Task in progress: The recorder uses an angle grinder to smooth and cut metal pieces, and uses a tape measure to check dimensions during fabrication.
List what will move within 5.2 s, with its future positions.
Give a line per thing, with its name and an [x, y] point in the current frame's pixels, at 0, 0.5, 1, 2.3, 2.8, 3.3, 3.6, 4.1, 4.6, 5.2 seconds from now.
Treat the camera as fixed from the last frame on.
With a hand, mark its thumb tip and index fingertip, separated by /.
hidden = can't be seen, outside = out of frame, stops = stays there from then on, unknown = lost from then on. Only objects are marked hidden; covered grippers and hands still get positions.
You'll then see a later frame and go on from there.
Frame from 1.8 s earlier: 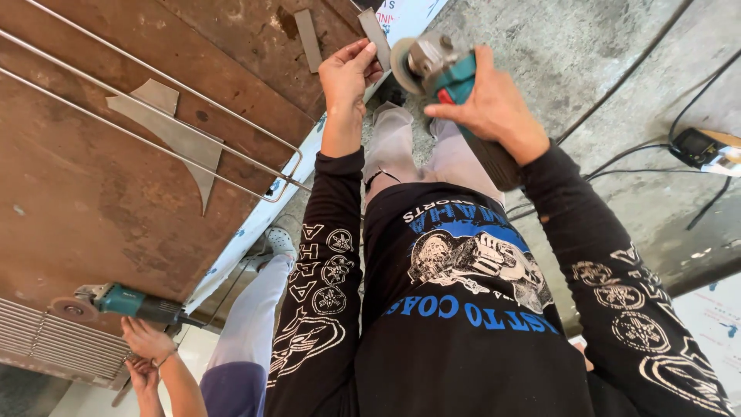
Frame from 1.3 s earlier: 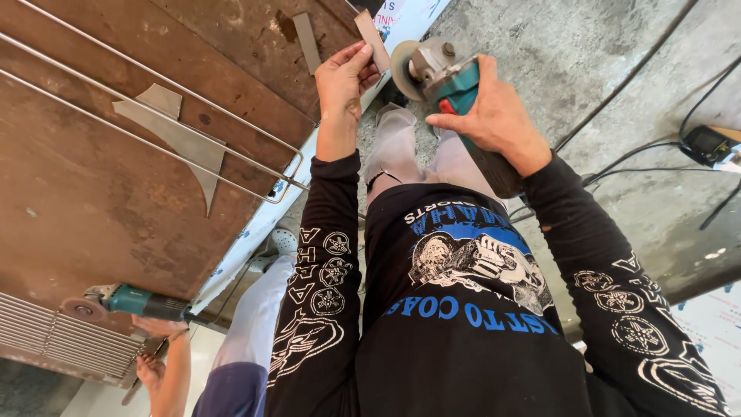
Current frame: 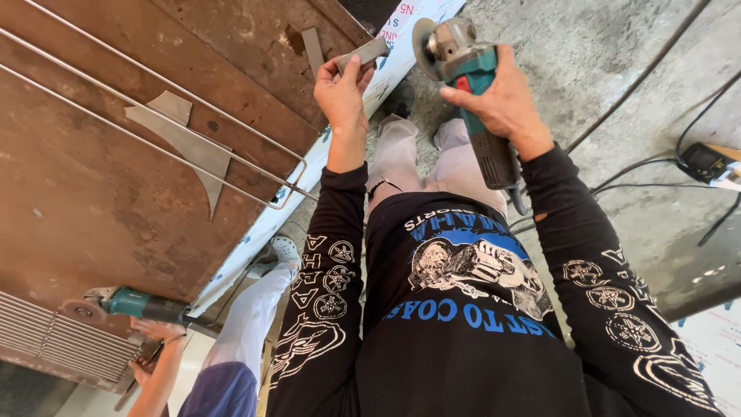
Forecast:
small rectangular metal strip: [362, 54] [362, 54] [362, 54] [362, 54] [362, 54] [362, 54] [362, 54] [362, 54] [362, 54] [277, 55]
left hand: [352, 55]/[346, 56] [358, 59]/[355, 60] [363, 63]/[359, 63] [366, 62]/[361, 71] [384, 67]/[385, 66] [387, 68]/[386, 65] [387, 69]/[386, 65] [387, 69]/[385, 66] [391, 68]/[391, 64] [297, 69]/[288, 66]
right hand: [448, 96]/[486, 53] [419, 87]/[462, 42] [422, 92]/[469, 39] [440, 97]/[486, 51] [430, 89]/[478, 39] [413, 81]/[461, 24] [420, 92]/[466, 33] [446, 137]/[489, 83] [433, 113]/[478, 57] [454, 97]/[491, 47]

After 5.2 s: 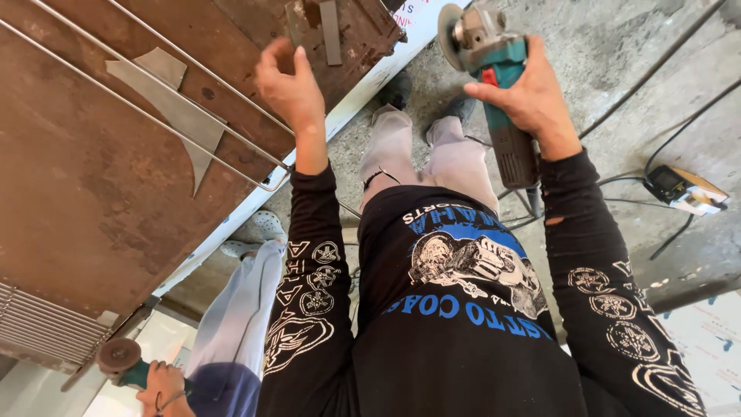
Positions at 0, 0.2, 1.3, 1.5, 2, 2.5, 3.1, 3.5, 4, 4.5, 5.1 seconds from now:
small rectangular metal strip: [296, 25] [274, 29] stops
left hand: [306, 45]/[296, 41] [333, 34]/[313, 30] [383, 47]/[376, 41] [383, 50]/[376, 43] [381, 44]/[375, 39] [381, 40]/[381, 42] [380, 41]/[380, 42] [382, 42]/[383, 42] [378, 39]/[379, 40] [378, 38]/[380, 39] [360, 32]/[360, 31]
right hand: [469, 91]/[511, 43] [470, 92]/[509, 49] [434, 93]/[486, 48] [441, 94]/[495, 45] [421, 81]/[470, 28] [424, 68]/[475, 15] [423, 83]/[469, 32] [427, 92]/[471, 41] [443, 137]/[486, 89] [430, 105]/[478, 54] [466, 85]/[497, 39]

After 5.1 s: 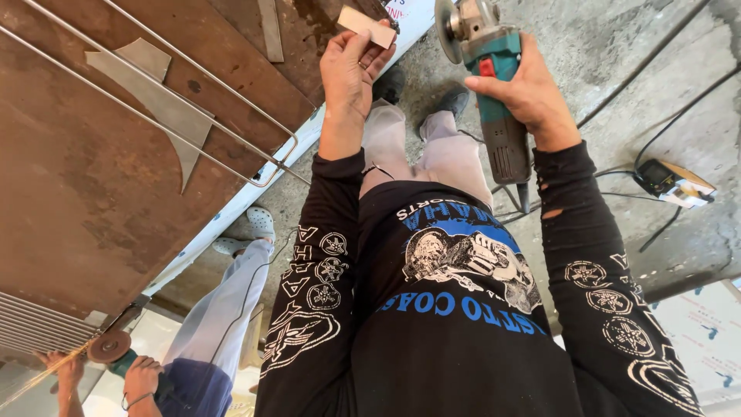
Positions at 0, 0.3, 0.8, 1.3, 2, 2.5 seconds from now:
left hand: [360, 31]/[360, 30] [341, 26]/[336, 19] [254, 67]/[226, 63] [172, 77]/[158, 79] [270, 84]/[262, 81] outside
right hand: [469, 83]/[499, 36] [495, 96]/[504, 71] [625, 138]/[593, 117] [698, 60]/[694, 51] outside [467, 146]/[470, 141]

